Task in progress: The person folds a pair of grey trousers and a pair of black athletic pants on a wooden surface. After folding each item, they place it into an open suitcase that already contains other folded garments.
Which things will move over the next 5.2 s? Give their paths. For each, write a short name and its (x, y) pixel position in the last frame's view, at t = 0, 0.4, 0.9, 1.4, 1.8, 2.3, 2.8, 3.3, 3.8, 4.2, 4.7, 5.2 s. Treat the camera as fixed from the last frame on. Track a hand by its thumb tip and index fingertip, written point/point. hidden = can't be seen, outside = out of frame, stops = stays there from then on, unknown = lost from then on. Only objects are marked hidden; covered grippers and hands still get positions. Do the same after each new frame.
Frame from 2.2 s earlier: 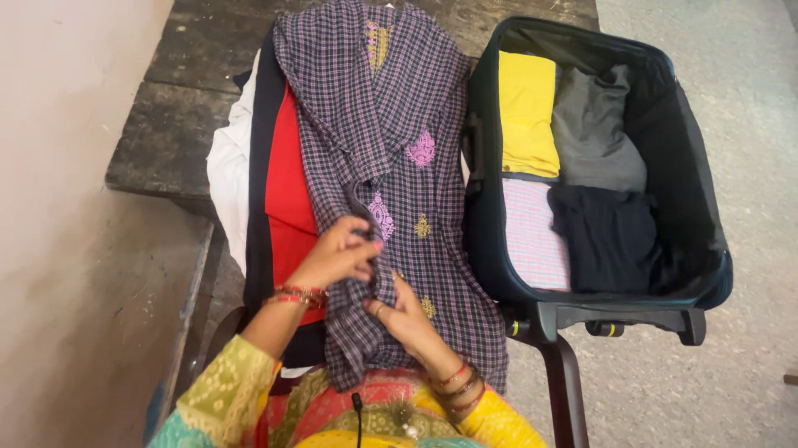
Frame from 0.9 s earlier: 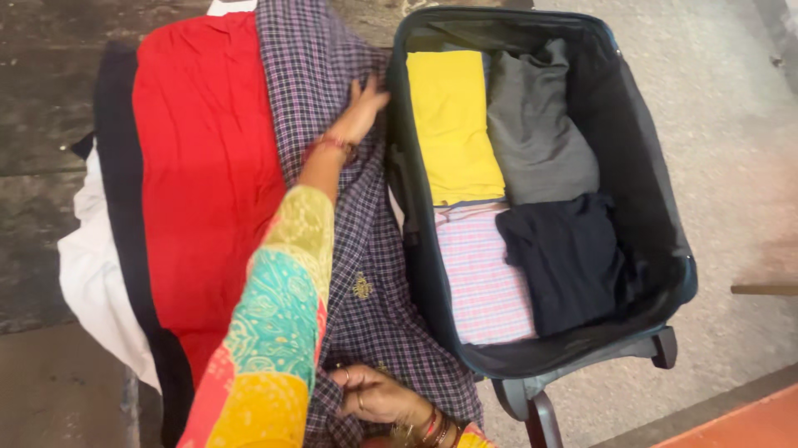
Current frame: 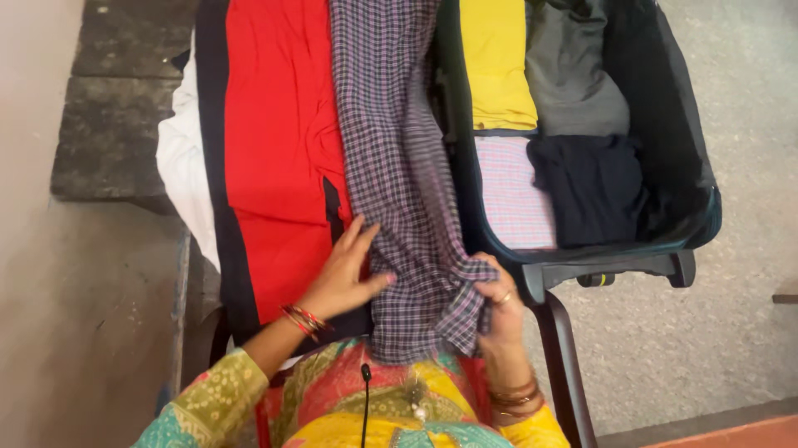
purple checked tunic: (401, 168) (390, 183) (387, 181) (384, 182) (384, 189) (379, 190) (364, 180) (362, 179) (356, 177) stops
left hand: (386, 273)/(370, 226) (385, 290)/(385, 277) (361, 313)/(364, 292) (340, 347)/(340, 313) (349, 249)/(314, 220) (354, 103)/(340, 113) (313, 147)/(297, 157) (344, 288)/(345, 274) (333, 332)/(336, 315) (327, 341)/(329, 314) (335, 366)/(329, 370) (338, 340)/(358, 332)
right hand: (478, 286)/(471, 262) (488, 311)/(490, 302) (478, 292)/(483, 296) (466, 303)/(473, 292) (408, 305)/(422, 261) (406, 300)/(416, 266) (407, 297)/(417, 263) (406, 300)/(443, 249) (435, 321)/(443, 281) (439, 359)/(409, 318) (447, 382)/(423, 332) (409, 357)/(400, 303)

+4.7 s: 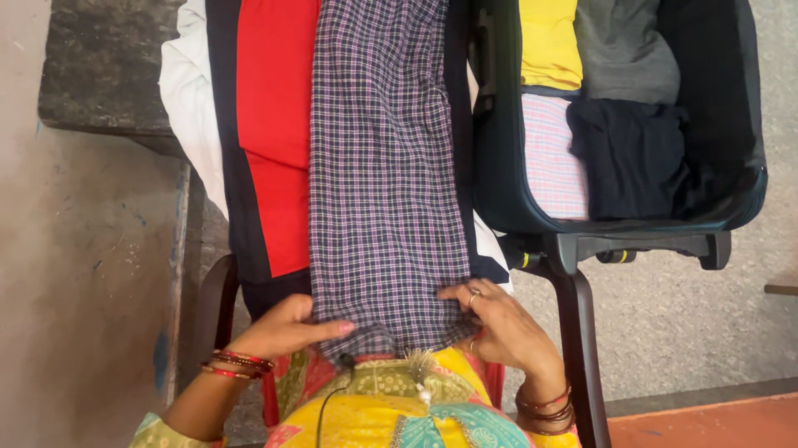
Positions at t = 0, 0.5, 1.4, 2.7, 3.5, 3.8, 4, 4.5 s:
purple checked tunic: (383, 131) (379, 130) (383, 134) (385, 131) (390, 119) (390, 113) stops
left hand: (346, 325)/(339, 327) (354, 299)/(373, 292) (289, 345)/(335, 295) (322, 287)/(304, 293) (326, 245)/(303, 226) (378, 190)/(365, 139) (395, 164)/(390, 114) (341, 77)/(311, 57)
right hand: (461, 349)/(440, 297) (425, 322)/(420, 266) (442, 351)/(412, 293) (472, 306)/(443, 281) (447, 240)/(468, 212) (406, 229)/(416, 185) (392, 235)/(404, 194) (390, 239)/(404, 195)

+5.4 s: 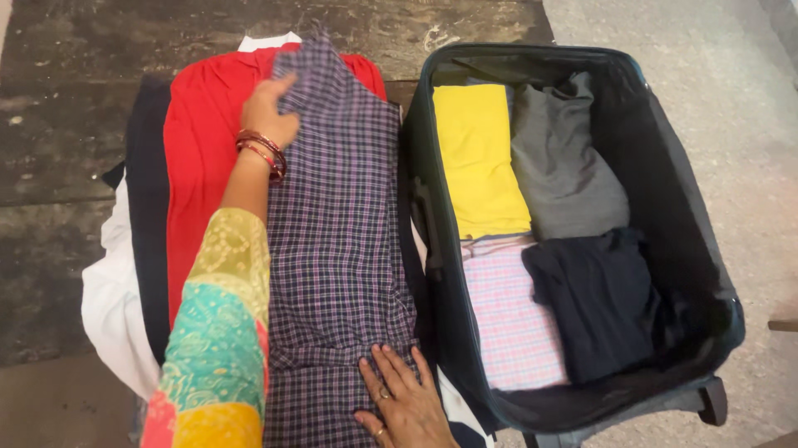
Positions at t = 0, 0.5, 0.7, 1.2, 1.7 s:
left hand: (295, 113)/(293, 70) (297, 116)/(248, 76) (300, 183)/(252, 148) (318, 346)/(294, 308) (310, 380)/(272, 336)
right hand: (356, 417)/(365, 364) (358, 406)/(368, 352) (360, 404)/(366, 353) (371, 400)/(375, 353) (382, 385)/(408, 335)

